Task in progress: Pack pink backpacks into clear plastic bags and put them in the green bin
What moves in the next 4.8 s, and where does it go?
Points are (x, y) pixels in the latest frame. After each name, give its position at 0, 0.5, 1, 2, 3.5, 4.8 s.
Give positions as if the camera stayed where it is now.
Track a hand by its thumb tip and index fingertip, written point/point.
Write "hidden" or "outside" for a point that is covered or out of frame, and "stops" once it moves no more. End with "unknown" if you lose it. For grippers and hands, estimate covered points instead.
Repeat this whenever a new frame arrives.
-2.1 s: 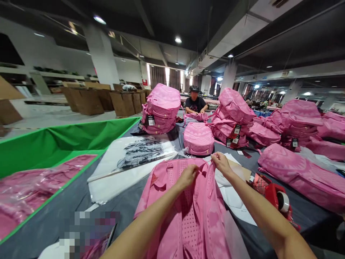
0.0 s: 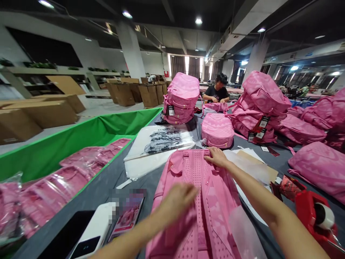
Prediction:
pink backpack: (195, 205) (191, 200) (198, 220) (193, 211) (185, 202) (191, 203)
left hand: (198, 188)/(192, 197) (178, 147)/(176, 151) (183, 176)/(185, 170) (205, 179)/(200, 167) (195, 164)/(193, 161) (198, 204)/(202, 191)
right hand: (204, 157)/(205, 150) (205, 160)/(202, 154) (207, 173)/(205, 168) (211, 160)/(209, 154) (180, 180)/(176, 174) outside/(191, 258)

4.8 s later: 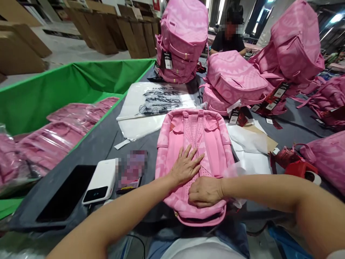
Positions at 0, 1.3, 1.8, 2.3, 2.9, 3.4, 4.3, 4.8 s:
pink backpack: (195, 164) hidden (183, 153) (195, 190) stops
clear plastic bag: (159, 103) (160, 99) (155, 100) (185, 115) (192, 135) (186, 141) (177, 144) (176, 118)
right hand: (192, 203)/(192, 201) (146, 124)/(149, 120) (169, 80)/(168, 86) (204, 134)/(207, 140) (212, 163)/(212, 167) (187, 169)/(192, 176) (219, 133)/(215, 130) (222, 120)/(221, 120)

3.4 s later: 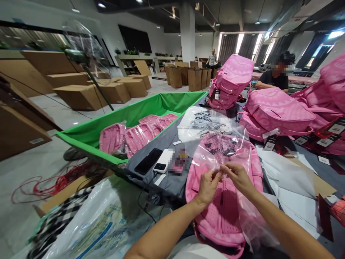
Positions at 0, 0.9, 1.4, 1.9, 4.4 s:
clear plastic bag: (221, 150) (217, 152) (217, 133) (221, 129) (225, 175)
left hand: (220, 168)/(221, 175) (187, 176)/(189, 171) (192, 142)/(192, 144) unknown
right hand: (222, 163)/(223, 173) (250, 153)/(247, 151) (254, 144)/(253, 144) (252, 131)/(252, 133) (249, 205)/(246, 211)

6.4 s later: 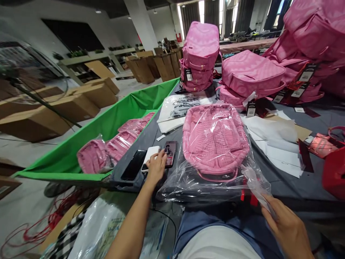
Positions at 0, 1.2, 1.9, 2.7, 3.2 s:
translucent white wrapping sheet: (258, 187) (267, 190) (269, 191) (264, 202) (265, 202)
red hang tag: (250, 196) (271, 213) (268, 215) (254, 215) (258, 217)
left hand: (164, 154)/(165, 151) (252, 206)/(259, 207) (243, 212)/(251, 215) (248, 202)/(254, 206) (248, 202)/(255, 205)
right hand: (266, 206)/(261, 196) (296, 214)/(287, 202) (302, 216)/(291, 205) (260, 229)/(253, 222) (281, 220)/(280, 213)

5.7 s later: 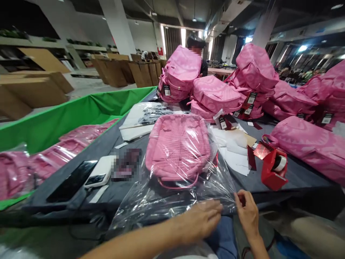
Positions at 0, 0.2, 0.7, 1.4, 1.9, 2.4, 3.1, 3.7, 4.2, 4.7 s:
clear plastic bag: (177, 167) (179, 164) (172, 167) (182, 164) (178, 166) (179, 162) (179, 159) (181, 158) (175, 155) (174, 152)
left hand: (219, 210)/(213, 203) (156, 210)/(153, 200) unknown
right hand: (238, 194)/(238, 199) (231, 205)/(234, 212) (242, 208)/(245, 211) (232, 191)/(239, 199) (241, 191)/(239, 194) (244, 194)/(240, 195) (236, 171)/(233, 177) (236, 172)/(234, 180) (283, 174)/(286, 180) (284, 170)/(285, 179)

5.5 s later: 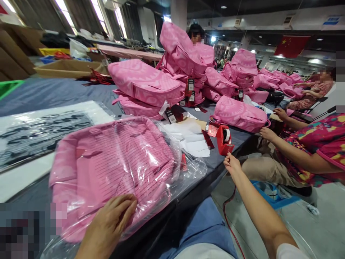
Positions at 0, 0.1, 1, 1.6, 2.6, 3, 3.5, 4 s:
clear plastic bag: (118, 177) (114, 181) (115, 183) (130, 174) hidden hidden (118, 178) (125, 172)
left hand: (136, 207)/(136, 209) (136, 205)/(136, 211) (134, 200)/(138, 207) (80, 238)/(85, 239) unknown
right hand: (223, 148)/(228, 154) (214, 151)/(221, 155) (159, 169)/(158, 166) (167, 203)/(149, 205) (226, 138)/(228, 143) (222, 149)/(228, 157) (86, 244)/(112, 221) (107, 215)/(103, 213)

